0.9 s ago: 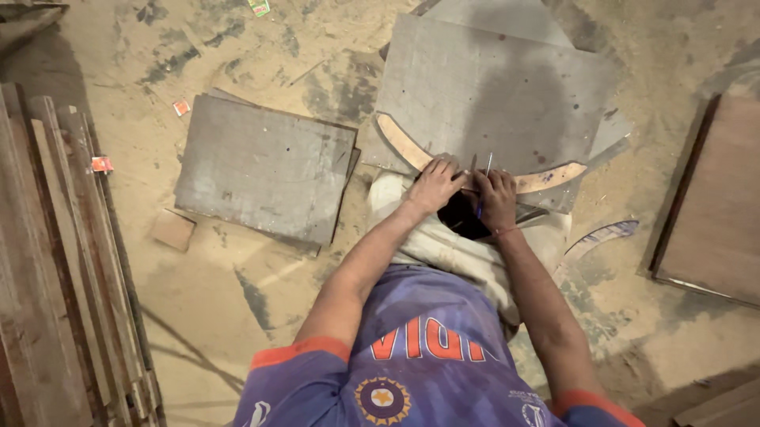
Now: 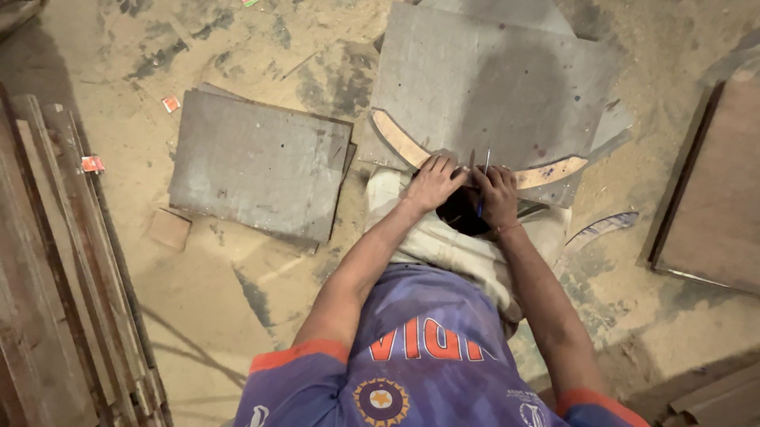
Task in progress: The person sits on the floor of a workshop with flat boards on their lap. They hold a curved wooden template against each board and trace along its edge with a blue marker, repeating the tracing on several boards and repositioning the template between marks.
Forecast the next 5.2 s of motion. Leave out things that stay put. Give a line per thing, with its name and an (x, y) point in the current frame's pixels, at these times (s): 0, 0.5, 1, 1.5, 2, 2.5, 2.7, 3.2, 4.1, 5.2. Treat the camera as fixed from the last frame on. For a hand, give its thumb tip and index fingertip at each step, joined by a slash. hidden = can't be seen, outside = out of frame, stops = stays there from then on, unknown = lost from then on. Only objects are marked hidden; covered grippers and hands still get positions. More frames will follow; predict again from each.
curved wooden template: (470, 177) (469, 179) (463, 186) (459, 191) (461, 190) stops
blue marker pen: (483, 184) (481, 188) (476, 197) (475, 202) (476, 202) (476, 203) (474, 203) (477, 201) stops
left hand: (459, 179)/(468, 165) (458, 181)/(466, 169) (450, 190)/(460, 177) (448, 196)/(457, 185) (448, 196)/(459, 184) (449, 196)/(458, 184) (449, 197)/(458, 183) (450, 195)/(461, 182) (450, 193)/(462, 180) (461, 205)/(452, 189)
right hand: (465, 186)/(471, 163) (465, 190)/(473, 170) (463, 197)/(469, 181) (464, 202)/(469, 186) (465, 201)/(470, 185) (465, 201)/(470, 186) (462, 203)/(469, 186) (462, 203)/(470, 187) (466, 199)/(472, 183) (467, 197)/(473, 178)

